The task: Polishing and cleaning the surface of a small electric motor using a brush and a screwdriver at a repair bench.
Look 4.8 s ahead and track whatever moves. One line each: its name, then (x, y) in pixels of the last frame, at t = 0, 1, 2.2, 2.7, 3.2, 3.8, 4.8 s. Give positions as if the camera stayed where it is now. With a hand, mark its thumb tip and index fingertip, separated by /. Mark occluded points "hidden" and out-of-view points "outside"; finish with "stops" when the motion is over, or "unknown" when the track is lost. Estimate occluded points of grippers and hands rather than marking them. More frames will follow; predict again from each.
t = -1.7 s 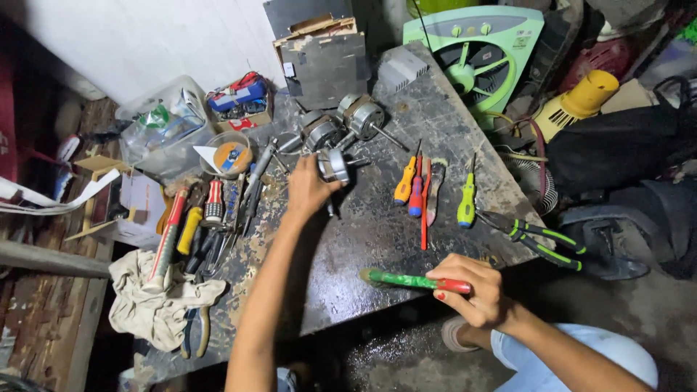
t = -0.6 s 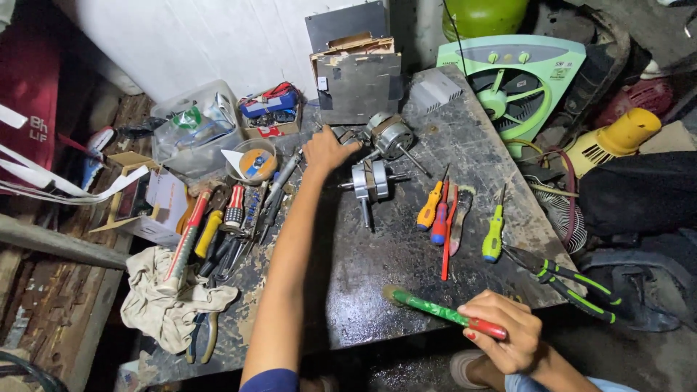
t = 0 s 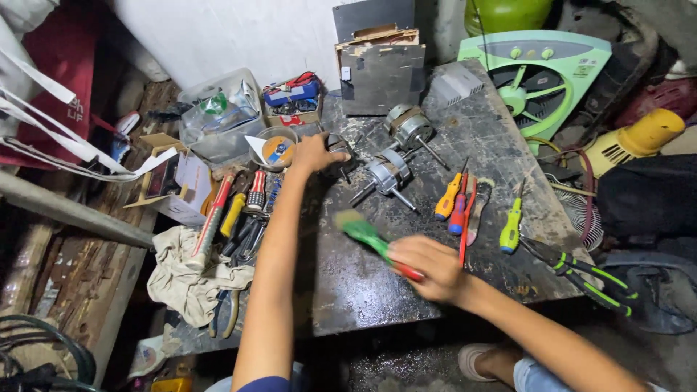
green paintbrush with red tip: (379, 244) (388, 284) (433, 274) (440, 209) (436, 231) (343, 224) (442, 293)
left hand: (350, 157)/(328, 135) (318, 167)/(332, 138) (387, 188)/(385, 150) (375, 190)/(378, 154) (320, 243)/(311, 225) (300, 259)/(290, 245) (307, 255)/(304, 245)
right hand: (390, 268)/(386, 257) (427, 303)/(397, 301) (452, 287)/(446, 272) (458, 228)/(457, 210) (450, 250)/(449, 240) (356, 241)/(342, 239) (477, 286)/(475, 282)

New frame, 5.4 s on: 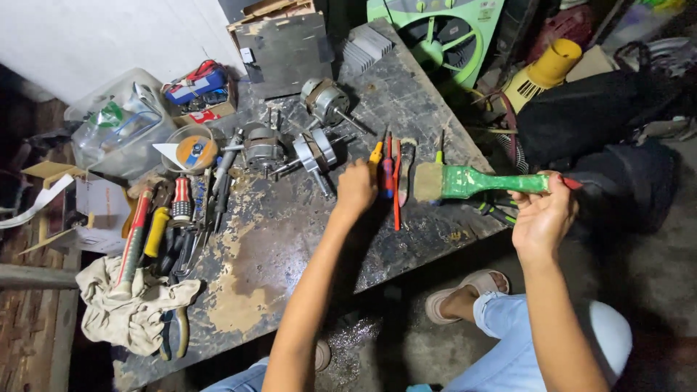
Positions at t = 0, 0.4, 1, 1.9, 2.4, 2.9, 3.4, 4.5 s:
green paintbrush with red tip: (492, 182) (430, 219) (448, 213) (422, 229) (440, 214) (447, 208) (454, 197) (500, 189)
orange screwdriver: (376, 155) (360, 167) (364, 160) (362, 190) (369, 199) (363, 213) (368, 207) (366, 184)
red and blue screwdriver: (388, 172) (388, 172) (378, 162) (356, 193) (353, 207) (351, 214) (354, 219) (361, 191)
left hand: (368, 183)/(364, 173) (360, 194)/(355, 180) (383, 184)/(366, 173) (353, 202)/(360, 198) (363, 206)/(373, 187) (363, 218)/(362, 191) (371, 227)/(366, 186) (370, 205)/(362, 172)
right hand: (553, 177)/(547, 177) (461, 202)/(456, 199) (492, 194)/(486, 193) (445, 254)/(444, 241) (487, 223)/(478, 210) (498, 201)/(495, 192) (512, 198)/(510, 189) (564, 191)/(563, 187)

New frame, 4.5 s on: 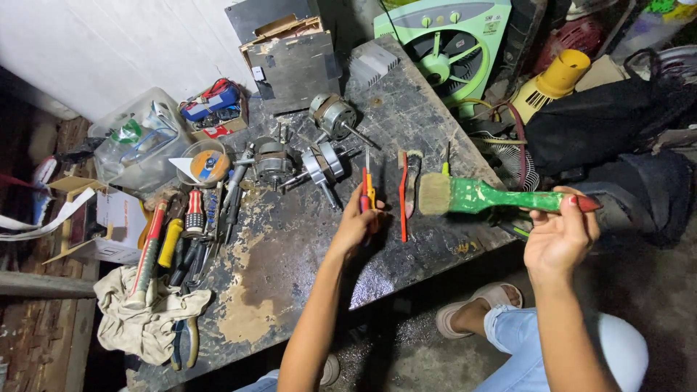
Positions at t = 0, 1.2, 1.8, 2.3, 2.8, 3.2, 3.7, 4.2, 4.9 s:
green paintbrush with red tip: (503, 198) (556, 194) (562, 196) (566, 199) (553, 200) (556, 202) (551, 207) (546, 208) (544, 212)
orange screwdriver: (371, 194) (388, 180) (387, 180) (387, 180) (387, 180) (389, 168) hidden hidden (402, 132)
red and blue screwdriver: (365, 200) (409, 167) (410, 183) (410, 183) (410, 183) (411, 164) (418, 134) stops
lime green screwdriver: (445, 168) (445, 168) (446, 162) (417, 132) (420, 139) stops
left hand: (375, 214)/(367, 181) (415, 190)/(410, 189) (437, 187)/(435, 180) (432, 149)/(430, 151) (398, 184)/(393, 200) (390, 208)/(384, 184) (388, 165)/(384, 161) (375, 183)/(368, 161) (399, 140)/(387, 141)
right hand: (568, 199)/(567, 195) (631, 208)/(630, 203) (636, 211)/(638, 207) (642, 213)/(638, 208) (627, 213)/(623, 206) (629, 216)/(628, 210) (621, 219)/(618, 211) (614, 218)/(611, 213) (609, 219)/(605, 214)

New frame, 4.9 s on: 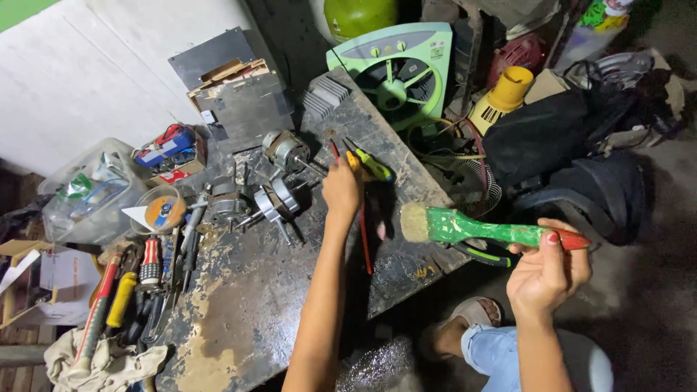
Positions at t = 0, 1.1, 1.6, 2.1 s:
green paintbrush with red tip: (490, 231) (489, 233) (491, 234) (529, 219)
orange screwdriver: (353, 161) (352, 181) stops
red toothbrush and grey scrub brush: (370, 226) (378, 230) (360, 168) (357, 169)
left hand: (355, 167)/(345, 168) (372, 221)/(371, 222) (353, 155)/(349, 155) (451, 251)/(459, 222)
right hand: (549, 235)/(546, 229) (548, 235)/(543, 227) (548, 238)/(543, 229) (598, 235)/(593, 228)

